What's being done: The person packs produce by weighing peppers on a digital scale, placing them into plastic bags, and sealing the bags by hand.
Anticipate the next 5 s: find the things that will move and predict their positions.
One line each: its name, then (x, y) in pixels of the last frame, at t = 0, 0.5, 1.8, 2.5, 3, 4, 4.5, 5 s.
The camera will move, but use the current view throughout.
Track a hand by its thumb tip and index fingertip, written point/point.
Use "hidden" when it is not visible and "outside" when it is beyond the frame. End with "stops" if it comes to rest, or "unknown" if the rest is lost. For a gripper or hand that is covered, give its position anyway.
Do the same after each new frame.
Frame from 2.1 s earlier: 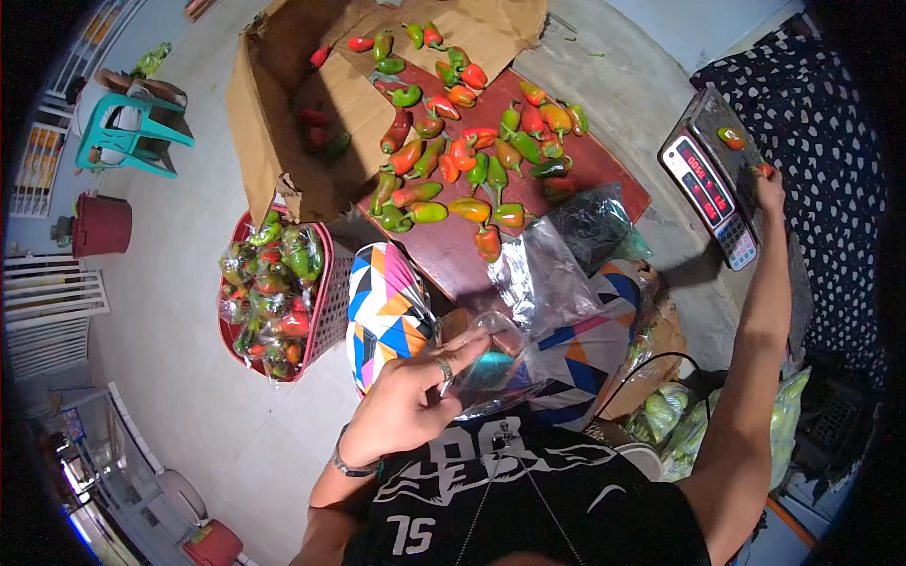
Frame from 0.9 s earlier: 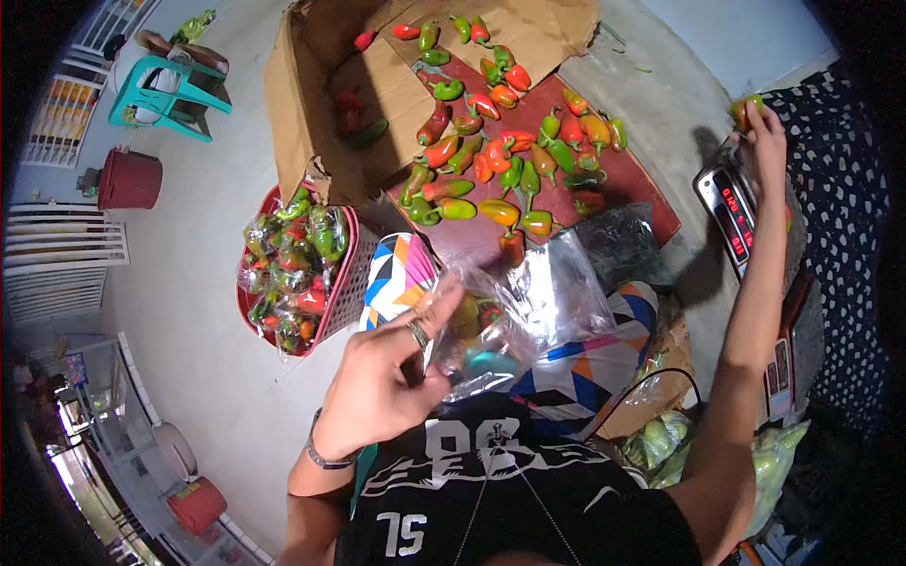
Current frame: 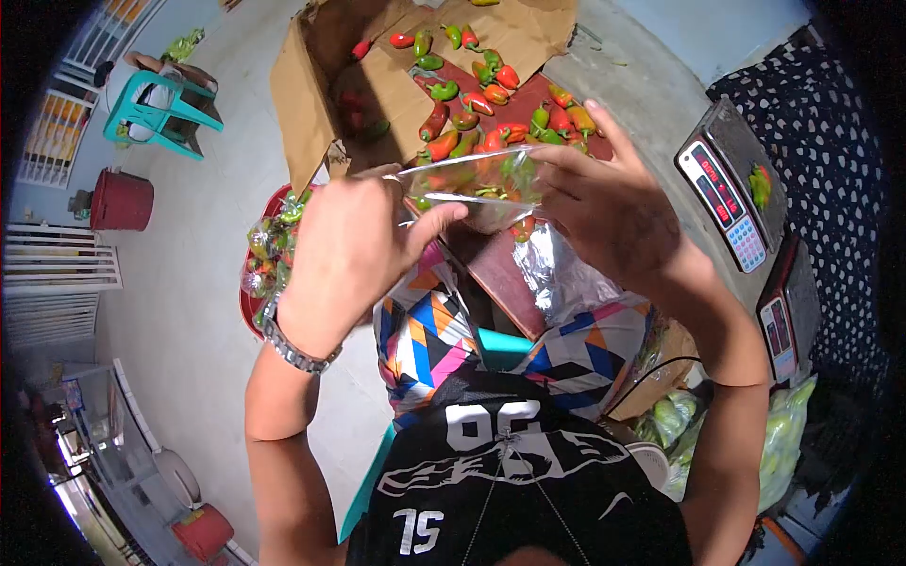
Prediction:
clear plastic bag: (474, 191) (503, 201) (502, 314) (491, 335) (460, 275) (496, 270) (578, 308) (593, 342)
left hand: (440, 212)/(394, 208) (526, 205)/(449, 171) (518, 279)/(519, 287) (490, 295)/(504, 301) (456, 253)/(450, 249) (483, 229)/(487, 223) (546, 257)/(551, 255) (578, 281)/(580, 278)
right hand: (559, 210)/(562, 198) (576, 150)/(580, 144) (527, 146)/(531, 196) (495, 327)/(479, 284) (532, 222)/(541, 251) (521, 247)/(527, 252) (526, 283)/(519, 308) (558, 293)/(548, 310)

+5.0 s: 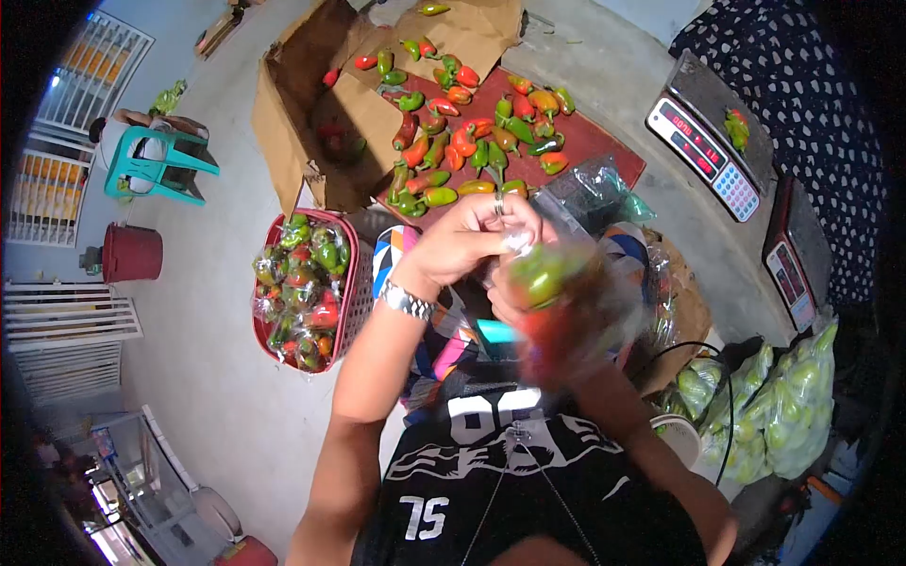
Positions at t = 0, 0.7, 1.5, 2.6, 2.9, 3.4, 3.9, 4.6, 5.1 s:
clear plastic bag: (563, 301) (489, 257) (497, 248) (496, 287) (482, 268) (486, 276) (473, 260) (438, 287) (274, 319)
left hand: (531, 241)/(534, 239) (493, 232)/(496, 221) (483, 239)/(487, 235) (477, 269)/(478, 266) (473, 259)/(473, 251) (476, 263)/(480, 261) (472, 259)/(476, 259) (435, 291)/(436, 278) (273, 321)/(263, 319)
right hand: (522, 260)/(516, 279) (495, 229)/(498, 205) (490, 253)/(487, 233) (488, 261)/(498, 249) (486, 257)/(496, 252) (489, 253)/(495, 247) (483, 263)/(486, 255) (493, 238)/(497, 229) (543, 202)/(548, 192)

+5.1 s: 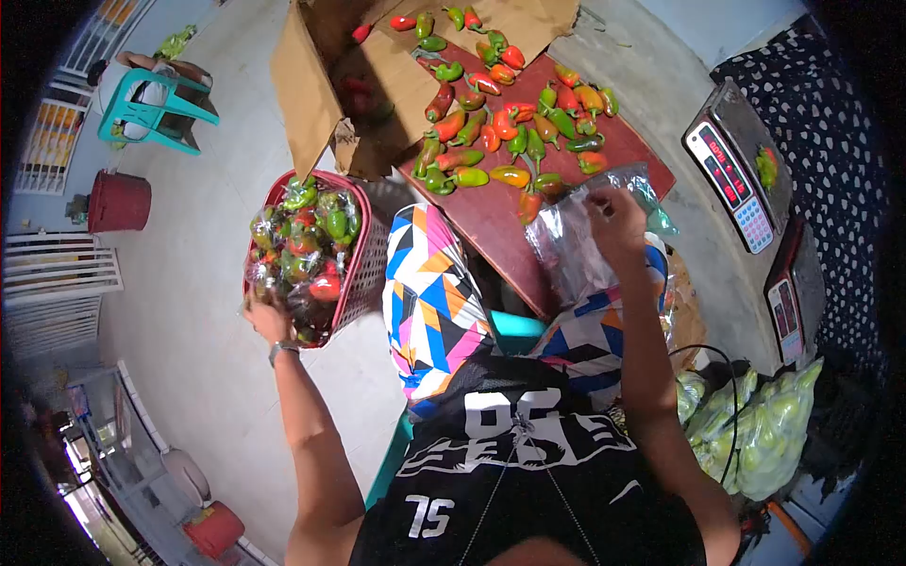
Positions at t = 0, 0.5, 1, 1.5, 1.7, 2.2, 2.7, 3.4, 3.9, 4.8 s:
clear plastic bag: (571, 241) (573, 235) (565, 246) (630, 243) (674, 232) (626, 283) (602, 278) (552, 273) (507, 266) (412, 206)
left hand: (267, 290)/(256, 286) (301, 243)/(293, 232) (536, 237)/(542, 244) (508, 238)/(507, 231) (503, 225)/(485, 203) (559, 265)/(575, 260) (533, 277)/(531, 277) (545, 308)/(519, 305) (446, 286)/(467, 269) (424, 297)/(424, 233)
right hand: (586, 204)/(593, 195) (565, 249)/(568, 244) (570, 253)/(572, 244) (739, 228)/(727, 193) (762, 229)/(761, 208) (726, 275)/(711, 252) (707, 274)/(701, 274) (552, 295)/(558, 298) (558, 284)/(545, 280) (538, 178)/(535, 171)

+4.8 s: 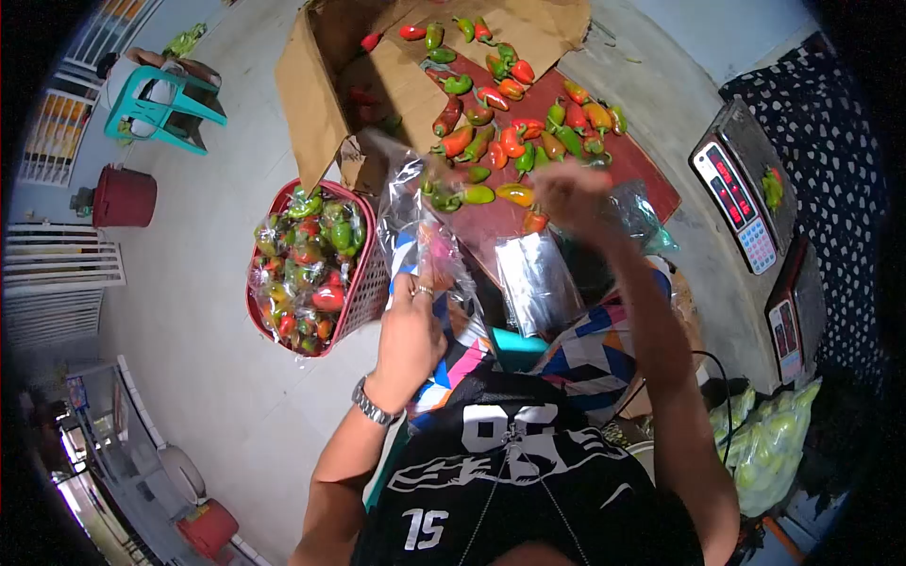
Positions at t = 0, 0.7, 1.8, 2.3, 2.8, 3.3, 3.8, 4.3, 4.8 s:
clear plastic bag: (418, 226) (445, 243) (482, 250) (483, 255) (479, 255) (474, 255) (467, 253) (461, 252) (449, 256)
red pepper: (576, 117) (569, 111) (750, 148) stops
orange-green pepper: (599, 117) (592, 112) hidden (762, 164) stops
left hand: (427, 317)/(429, 255) (453, 326)/(457, 264) (475, 326)/(484, 260) (484, 332)/(493, 270) unknown
right hand: (545, 200)/(541, 192) (560, 119)/(576, 104) (772, 133)/(782, 128) unknown

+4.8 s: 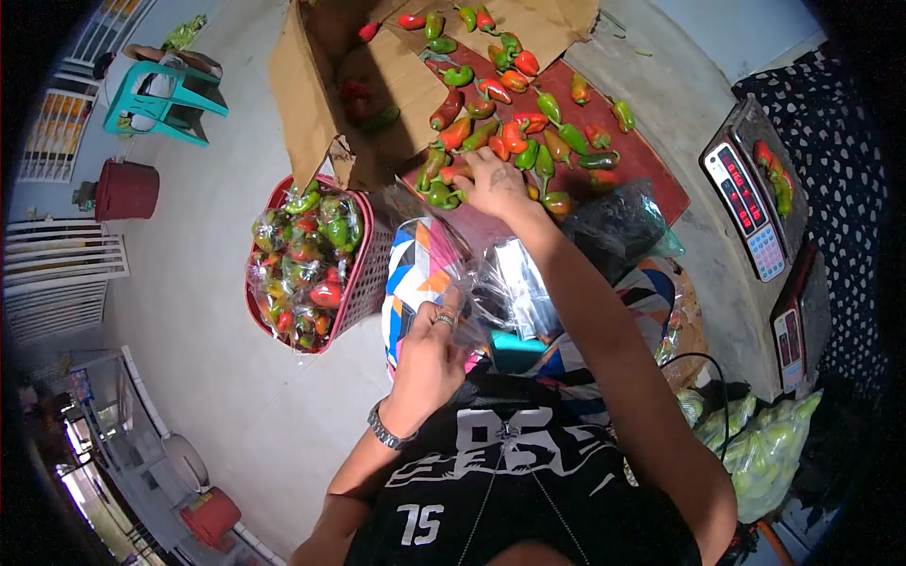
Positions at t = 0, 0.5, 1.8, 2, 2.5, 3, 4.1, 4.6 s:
clear plastic bag: (443, 262) (442, 257) (473, 267) (477, 268) (495, 266) (492, 264) (490, 273) (490, 273)
red pepper: (762, 153) (762, 153) (762, 153) (762, 153) (762, 153) (762, 153) (550, 220) (534, 185)
dark red pepper: (447, 110) (447, 110) (679, 129) (750, 187) (799, 215) hidden (798, 216) (798, 216)
left hand: (449, 350)/(455, 288) (450, 346)/(456, 283) (467, 339)/(473, 277) (467, 336)/(476, 277) (488, 337)/(497, 278) (485, 333)/(496, 273) (482, 347)/(490, 288) (480, 346)/(490, 285)
right hand: (461, 183)/(468, 162) (472, 178)/(486, 155) (680, 108)/(680, 104) (760, 172)/(760, 168) (800, 225)/(803, 232) (783, 162)/(793, 172) (543, 230)/(557, 207) (536, 201)/(547, 171)

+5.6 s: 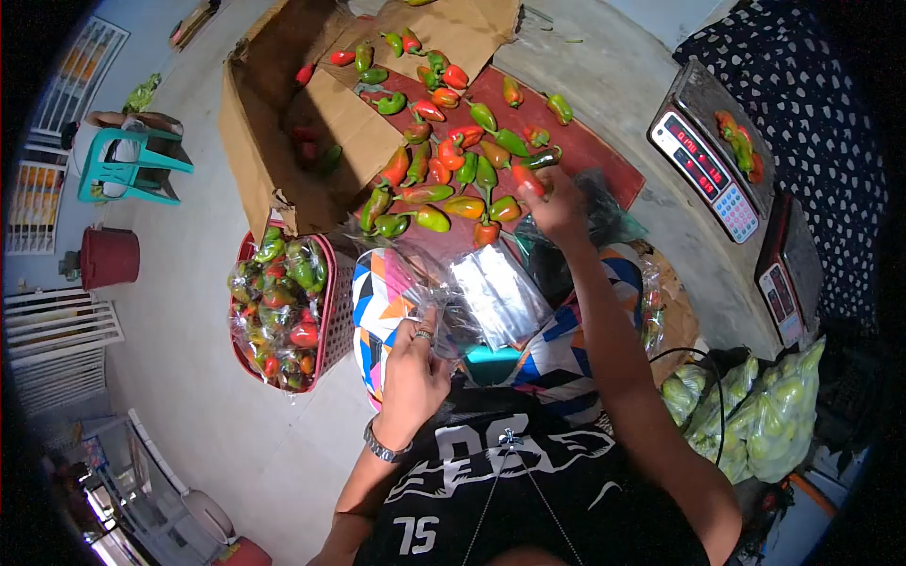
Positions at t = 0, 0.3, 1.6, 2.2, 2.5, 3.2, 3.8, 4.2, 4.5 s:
clear plastic bag: (425, 290) (425, 290) (441, 286) (443, 278) (445, 288) (436, 300) (428, 297) (417, 301) (409, 298)
red pepper: (527, 180) (520, 190) (715, 117) stops
green and red pepper: (742, 149) (742, 149) (745, 148) (769, 111) (712, 145) (552, 258) (535, 225) (500, 201) hidden
left hand: (436, 362)/(432, 305) (435, 363)/(430, 306) (444, 349)/(444, 291) (454, 348)/(451, 285) (454, 359)/(452, 296) (438, 373)/(437, 314) (434, 371)/(432, 311) (417, 375)/(412, 316) (420, 374)/(414, 318)
right hand: (529, 183)/(539, 180) (522, 196)/(532, 182) (749, 128)/(759, 122) (765, 108)/(765, 110) (719, 129)/(700, 116) (550, 246)/(542, 238) (526, 231)/(531, 200) (502, 199)/(502, 174) (468, 216)/(469, 195)

